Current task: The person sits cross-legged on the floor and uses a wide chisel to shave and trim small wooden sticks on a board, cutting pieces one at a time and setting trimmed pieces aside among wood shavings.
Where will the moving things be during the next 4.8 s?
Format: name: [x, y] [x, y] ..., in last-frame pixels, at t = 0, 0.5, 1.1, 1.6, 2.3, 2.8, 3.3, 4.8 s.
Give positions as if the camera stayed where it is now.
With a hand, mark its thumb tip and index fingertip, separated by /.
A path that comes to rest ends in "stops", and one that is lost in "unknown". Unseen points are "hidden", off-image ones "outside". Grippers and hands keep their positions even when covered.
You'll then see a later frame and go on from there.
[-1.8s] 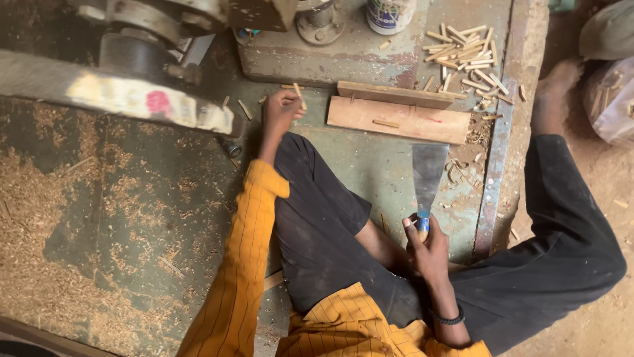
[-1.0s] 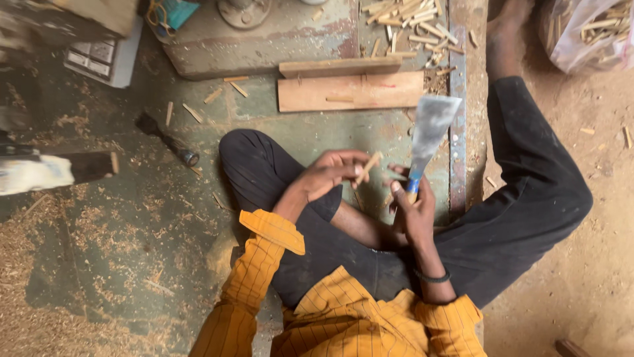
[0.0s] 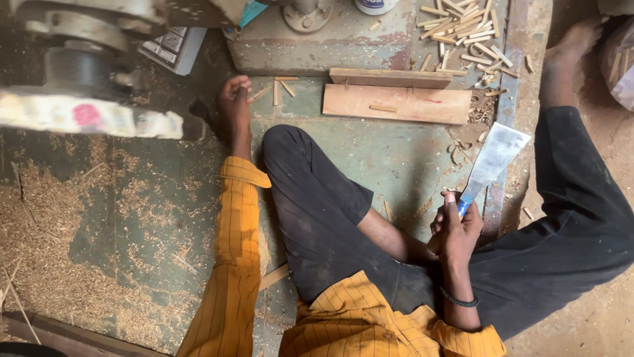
wide chisel with blue-collared wooden handle: [480, 178] [464, 181] [454, 182] [434, 175] [433, 171] [422, 160] [392, 152] [389, 126]
small wooden stick: hidden hidden [428, 49] [383, 93] stops
left hand: [246, 77]/[246, 70] [440, 32]/[443, 26] [409, 51]/[414, 40] [390, 97]/[387, 90] [390, 109]/[380, 91] [392, 112]/[374, 89] [393, 153]/[396, 158] [394, 134]/[396, 108]
right hand: [450, 197]/[445, 196] [438, 196]/[433, 198] [428, 204]/[431, 205] [429, 208]/[420, 198] [430, 204]/[421, 195] [418, 198]/[425, 186] [391, 196]/[401, 167] [382, 175]/[394, 146]

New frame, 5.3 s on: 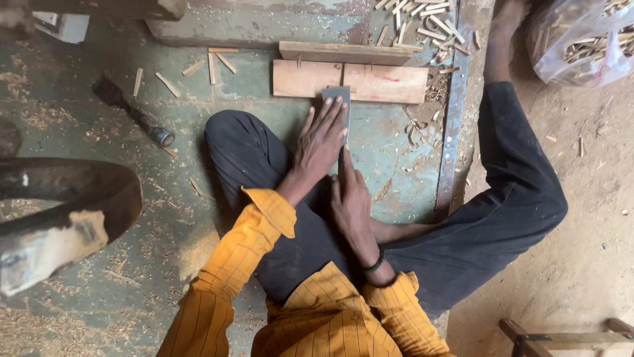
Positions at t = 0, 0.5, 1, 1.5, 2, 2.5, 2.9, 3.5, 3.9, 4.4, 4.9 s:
wide chisel with blue-collared wooden handle: [340, 119] [341, 116] [339, 98] [356, 118] [340, 121] [340, 104] [349, 112] [338, 120] [339, 102] [345, 120] [385, 161]
left hand: [346, 130]/[344, 102] [346, 127]/[345, 101] [340, 105]/[345, 79] [358, 129]/[359, 104] [345, 129]/[343, 104] [344, 109]/[346, 85] [349, 119]/[350, 92] [345, 124]/[344, 99] [344, 106]/[346, 81] [324, 99]/[328, 84] [343, 75]/[334, 68]
right hand: [336, 176]/[351, 144] [338, 171]/[348, 141] [332, 148]/[342, 122] [343, 173]/[357, 145] [336, 172]/[348, 143] [336, 154]/[347, 128] [340, 162]/[353, 136] [336, 170]/[346, 144] [335, 152]/[346, 125] [349, 164]/[362, 141] [376, 200]/[375, 183]

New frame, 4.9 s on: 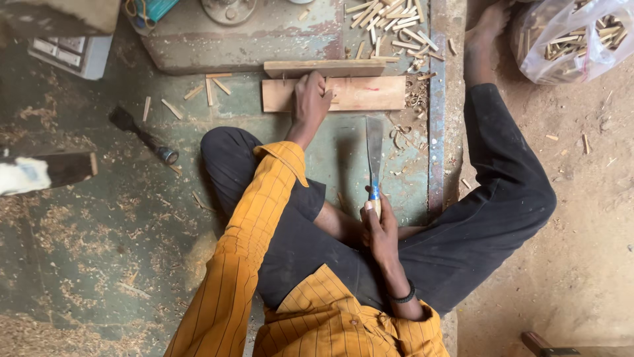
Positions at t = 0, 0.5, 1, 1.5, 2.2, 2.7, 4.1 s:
wide chisel with blue-collared wooden handle: [374, 167] [369, 164] [335, 143] [326, 134] [327, 128] [329, 116] [382, 160]
small wooden stick: [325, 86] [325, 86] [328, 88] [328, 88] [328, 88] hidden [222, 85]
left hand: [331, 90]/[322, 85] [328, 87]/[323, 89] [322, 137]/[329, 120] [327, 146]/[334, 129] [329, 137]/[335, 121] [323, 118]/[329, 103] [222, 76]/[218, 65]
right hand: [368, 205]/[367, 189] [362, 204]/[365, 187] [339, 188]/[349, 158] [328, 182]/[338, 151] [328, 175]/[338, 147] [328, 157]/[341, 133] [379, 199]/[373, 189]

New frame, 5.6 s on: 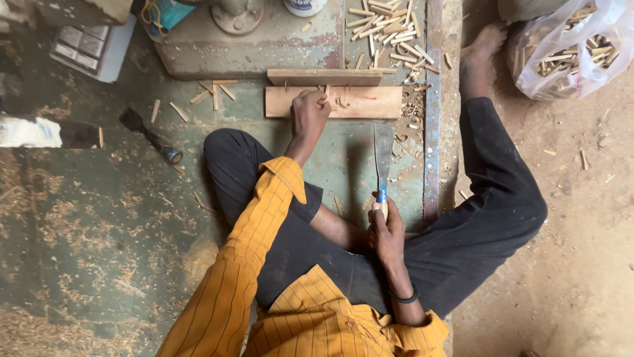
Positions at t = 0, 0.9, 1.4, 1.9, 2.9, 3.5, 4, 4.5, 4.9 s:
wide chisel with blue-collared wooden handle: [382, 167] [328, 148] [330, 141] [330, 136] [337, 154] [329, 142] [328, 140] [329, 141] [329, 124]
left hand: [327, 99]/[326, 94] [314, 144]/[326, 128] [314, 141]/[329, 124] [318, 132]/[330, 115] [318, 124]/[322, 111] [328, 139]/[330, 122] [330, 143]/[329, 124] [332, 141]/[332, 124] [335, 122]/[335, 105]
right hand: [376, 206]/[373, 195] [330, 187]/[338, 157] [328, 179]/[337, 150] [328, 172]/[337, 143] [338, 194]/[348, 165] [327, 182]/[336, 155] [328, 186]/[336, 158] [328, 184]/[337, 157] [327, 163]/[335, 135]

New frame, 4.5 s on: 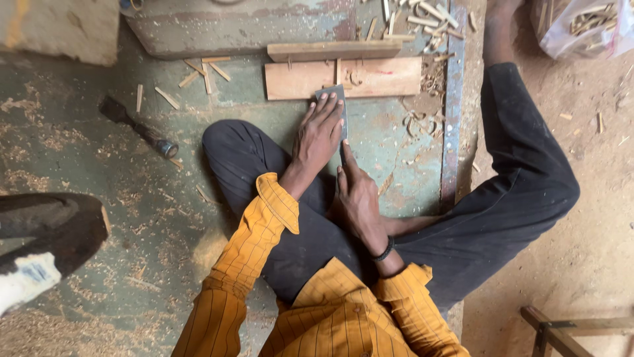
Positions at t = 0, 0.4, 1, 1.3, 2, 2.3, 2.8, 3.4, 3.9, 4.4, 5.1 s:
wide chisel with blue-collared wooden handle: [338, 122] [337, 102] [376, 128] [419, 149] [387, 147] [340, 137] [338, 127] [337, 115] [336, 108] [342, 106] [389, 142]
left hand: [340, 120]/[339, 101] [342, 98]/[341, 78] [317, 92]/[317, 77] [346, 65]/[333, 63] [337, 59]/[329, 58] [324, 115]/[328, 103] [321, 135]/[340, 112] [322, 122]/[342, 99] [320, 107]/[341, 86] [315, 99]/[319, 78] [337, 68]/[331, 66]
right hand: [340, 170]/[349, 140] [338, 147]/[345, 116] [377, 174]/[391, 143] [409, 187]/[407, 174] [383, 189]/[401, 159] [344, 180]/[352, 148] [339, 171]/[349, 139] [338, 158]/[347, 128] [336, 145]/[347, 114] [344, 148]/[356, 123] [381, 182]/[370, 169]

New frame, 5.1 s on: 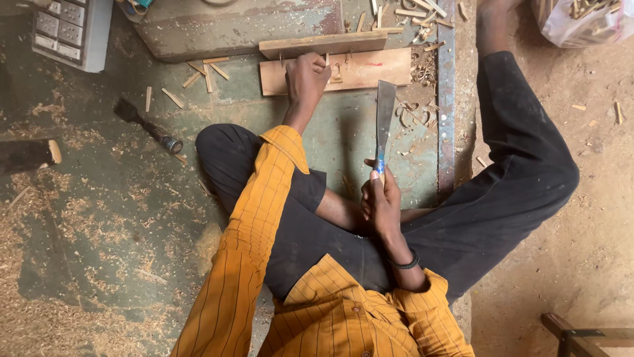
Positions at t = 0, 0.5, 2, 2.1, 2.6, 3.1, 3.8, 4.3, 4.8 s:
wide chisel with blue-collared wooden handle: [382, 134] [364, 141] [326, 97] [334, 103] [408, 139] [394, 137] [349, 130] [332, 109] [332, 95]
small pale wooden stick: [327, 64] [329, 68] hidden hidden [329, 71] [327, 78] [328, 67] [328, 67] hidden
left hand: [332, 64]/[326, 63] [329, 56]/[325, 57] [315, 104]/[341, 81] [312, 108]/[331, 85] [319, 71]/[331, 67] [326, 80]/[322, 72] [314, 82]/[315, 72] [339, 122]/[340, 99] [339, 100]/[345, 79]
right hand: [376, 173]/[366, 162] [360, 175]/[376, 150] [326, 132]/[337, 101] [334, 141]/[347, 113] [397, 174]/[395, 162] [387, 172]/[384, 161] [352, 170]/[362, 139] [336, 156]/[342, 124] [334, 138]/[343, 108]

